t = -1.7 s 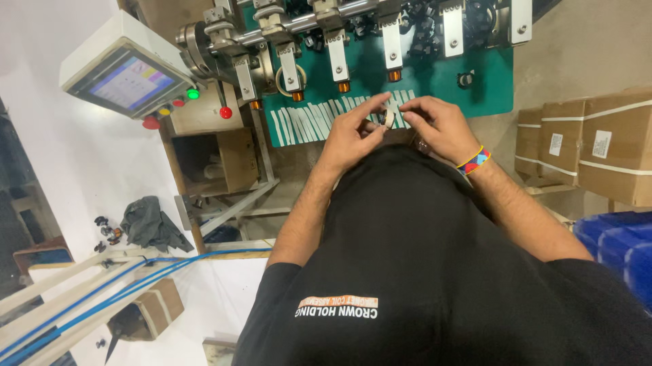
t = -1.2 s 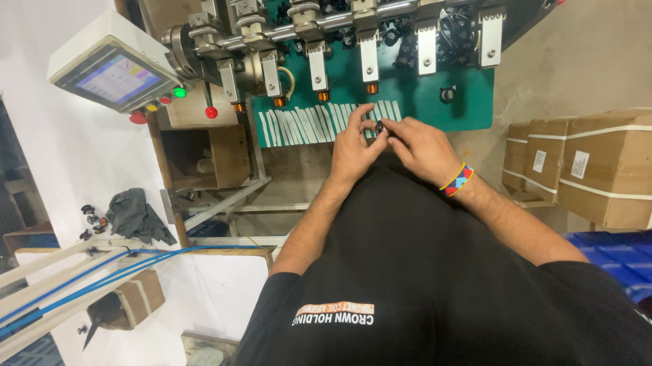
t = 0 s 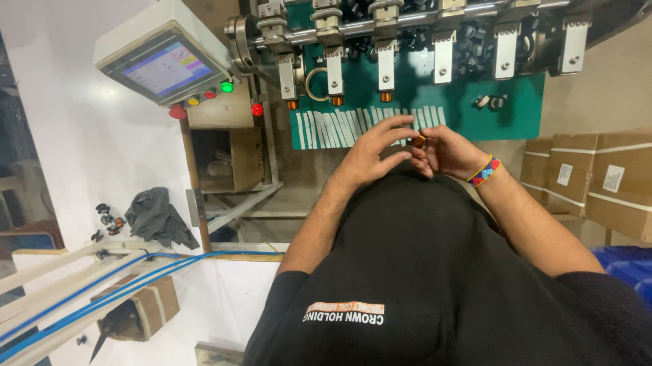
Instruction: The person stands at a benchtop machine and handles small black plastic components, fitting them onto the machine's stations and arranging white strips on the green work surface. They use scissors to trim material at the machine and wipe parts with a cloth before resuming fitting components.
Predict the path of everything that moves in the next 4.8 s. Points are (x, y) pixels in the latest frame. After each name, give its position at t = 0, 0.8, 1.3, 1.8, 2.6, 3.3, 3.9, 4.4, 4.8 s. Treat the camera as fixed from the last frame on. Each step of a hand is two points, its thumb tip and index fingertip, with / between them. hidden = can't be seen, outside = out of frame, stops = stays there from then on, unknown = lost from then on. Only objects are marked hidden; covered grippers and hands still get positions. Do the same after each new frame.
copper coil on black bobbin: (421, 137) (425, 102) (440, 109) (433, 112) (377, 113) (430, 135) (459, 148) (441, 119) (382, 138)
left hand: (408, 156)/(415, 132) (416, 119)/(409, 95) (425, 123)/(422, 107) (420, 129)/(422, 105) (368, 122)/(375, 106) (415, 144)/(424, 127) (443, 159)/(445, 143) (431, 132)/(425, 113) (379, 149)/(375, 129)
right hand: (427, 129)/(423, 150) (444, 117)/(407, 132) (456, 141)/(447, 144) (422, 150)/(416, 148) (396, 157)/(390, 159) (441, 134)/(435, 145) (461, 127)/(458, 134) (430, 150)/(425, 157) (440, 106)/(440, 90)

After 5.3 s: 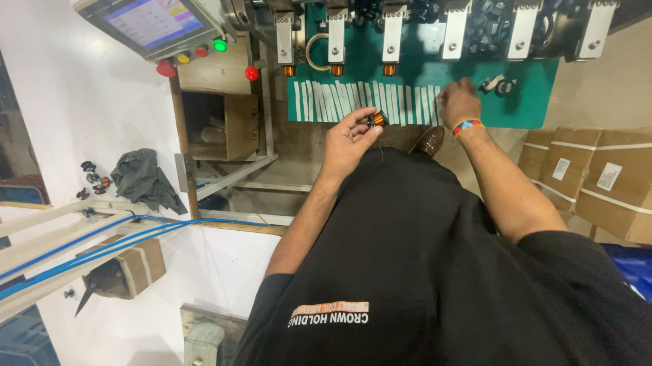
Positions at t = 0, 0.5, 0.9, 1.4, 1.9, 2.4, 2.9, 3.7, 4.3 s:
copper coil on black bobbin: (378, 119) (434, 109) (443, 115) (420, 108) (400, 121) (410, 123) (438, 121) (475, 113) (493, 93)
white tape strip: (439, 102) (438, 97) (450, 113) (415, 113) (395, 122) (416, 126) (439, 121) (473, 113) hidden
left hand: (378, 131)/(374, 109) (434, 122)/(436, 85) (446, 127)/(452, 106) (411, 109)/(419, 101) (387, 116)/(403, 108) (410, 137)/(412, 92) (438, 134)/(433, 109) (421, 105)/(413, 105) (363, 69)/(361, 66)
right hand: (439, 97)/(441, 94) (445, 118)/(445, 102) (459, 121)/(461, 106) (446, 111)/(448, 107) (413, 113)/(416, 108) (422, 118)/(425, 113) (444, 131)/(444, 109) (472, 119)/(479, 104) (437, 125)/(439, 116)

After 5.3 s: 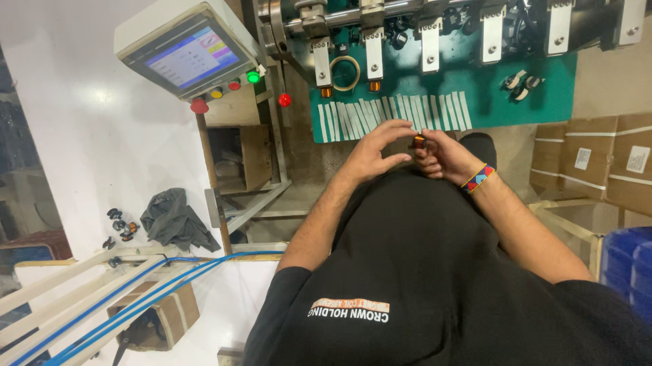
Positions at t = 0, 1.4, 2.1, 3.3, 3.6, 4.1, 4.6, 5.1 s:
copper coil on black bobbin: (419, 141) (451, 113) (425, 122) (432, 114) (447, 119) (453, 119) (467, 119) (458, 119)
white tape strip: (465, 110) (465, 110) (466, 106) (439, 124) (439, 124) (447, 119) (460, 119) (451, 119)
left hand: (409, 157)/(413, 131) (449, 123)/(442, 105) (426, 132)/(417, 115) (433, 122)/(433, 102) (434, 122)/(443, 114) (449, 129)/(439, 93) (463, 129)/(445, 87) (450, 125)/(454, 120)
right hand: (425, 130)/(427, 154) (456, 138)/(454, 149) (464, 88)/(463, 84) (453, 139)/(451, 141) (466, 118)/(469, 113) (472, 120)/(463, 111) (477, 133)/(481, 101) (462, 128)/(466, 110)

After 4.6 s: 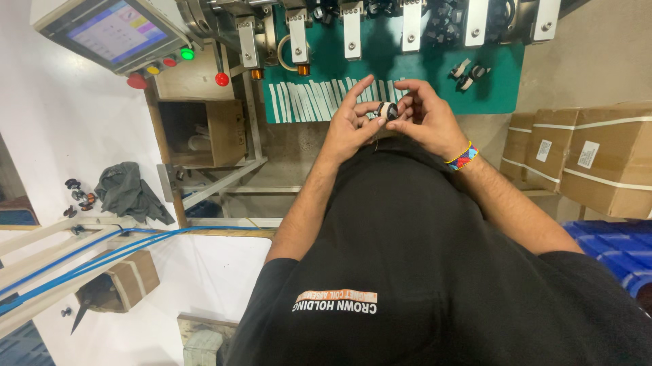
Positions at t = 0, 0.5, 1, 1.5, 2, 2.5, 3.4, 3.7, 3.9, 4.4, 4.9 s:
copper coil on black bobbin: (389, 111) (385, 110) (410, 103) (439, 81) stops
copper coil on black bobbin: (303, 69) (303, 69) (303, 69) (303, 69) (303, 69) (314, 122) (349, 105) (372, 98) (365, 92) (347, 112) (345, 106)
white tape strip: (403, 85) (403, 85) (403, 85) (403, 85) (403, 85) (403, 85) (403, 85) (403, 85) (403, 85) (405, 95) (366, 120)
left hand: (381, 120)/(369, 77) (373, 116)/(382, 110) (327, 93)/(325, 97) (295, 51)/(290, 48) (304, 81)/(306, 81) (304, 137)/(302, 115) (353, 116)/(352, 97) (372, 108)/(370, 91) (364, 104)/(359, 86) (349, 124)/(342, 106) (351, 117)/(345, 99)
right hand: (392, 125)/(396, 94) (381, 120)/(385, 101) (399, 109)/(409, 95) (379, 116)/(381, 107) (318, 87)/(318, 76) (329, 108)/(329, 132) (363, 112)/(365, 116) (368, 125)/(367, 134) (393, 108)/(395, 96) (400, 85)/(401, 74) (372, 124)/(373, 114)

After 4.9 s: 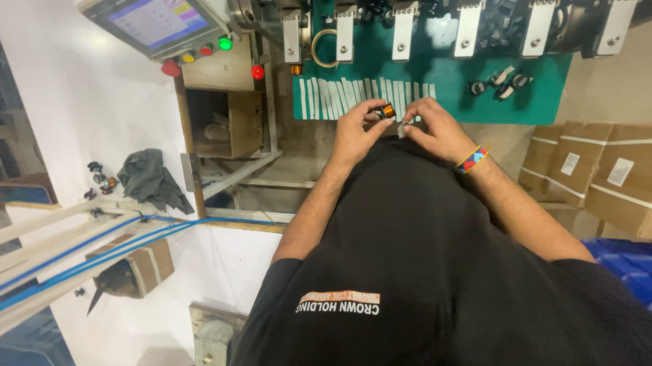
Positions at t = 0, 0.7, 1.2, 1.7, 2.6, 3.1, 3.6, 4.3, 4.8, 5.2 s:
copper coil on black bobbin: (387, 111) (391, 106) (409, 115) (426, 118) (428, 115) (462, 92) (454, 79) stops
copper coil on black bobbin: (296, 69) (296, 69) (296, 69) (296, 69) (296, 69) (296, 69) (296, 69) (318, 113) (352, 87) (398, 120)
white tape strip: (403, 125) (398, 118) (403, 116) (430, 121) (429, 115) hidden hidden hidden hidden hidden
left hand: (388, 121)/(383, 102) (391, 118)/(395, 97) (396, 110)/(410, 108) (423, 134)/(426, 85) (414, 113)/(409, 119) (297, 65)/(286, 63) (273, 64)/(273, 66) (310, 126)/(304, 105) (358, 99)/(354, 74) (392, 132)/(398, 109)
right hand: (408, 129)/(410, 119) (401, 138)/(403, 144) (418, 111)/(423, 101) (434, 112)/(436, 108) (428, 124)/(431, 107) (456, 94)/(462, 79) (361, 117)/(361, 105) (331, 102)/(332, 122) (374, 112)/(369, 125) (413, 104)/(414, 104)

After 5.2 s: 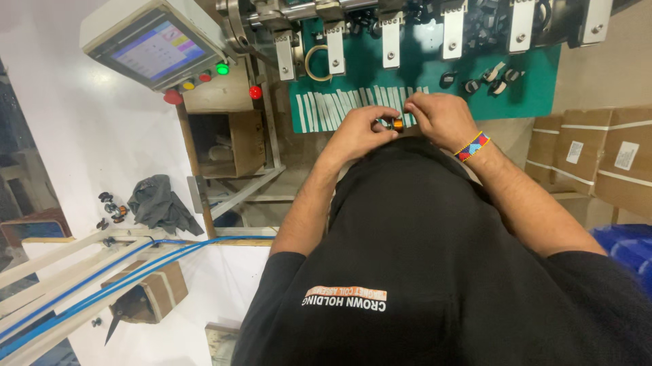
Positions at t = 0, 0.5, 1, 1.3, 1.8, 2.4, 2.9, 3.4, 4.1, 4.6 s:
copper coil on black bobbin: (396, 124) (405, 101) (357, 116) (352, 128) (374, 117) (418, 109) (479, 105) (497, 116) (476, 98) hidden
white tape strip: (426, 90) (426, 90) (426, 90) (428, 106) (381, 129) (423, 120) (463, 108) (490, 119) hidden hidden
left hand: (392, 136)/(395, 114) (402, 114)/(398, 93) (360, 126)/(353, 106) (355, 137)/(351, 118) (378, 129)/(373, 100) (415, 119)/(415, 100) (450, 104)/(463, 101) (475, 133)/(478, 87) (416, 83)/(399, 51) (383, 17)/outside
right hand: (409, 107)/(410, 107) (407, 131)/(410, 138) (422, 98)/(428, 77) (424, 89)/(423, 84) (390, 135)/(391, 122) (426, 138)/(423, 140) (480, 106)/(484, 96) (489, 113)/(487, 111) (468, 102)/(474, 93) (453, 133)/(461, 119)

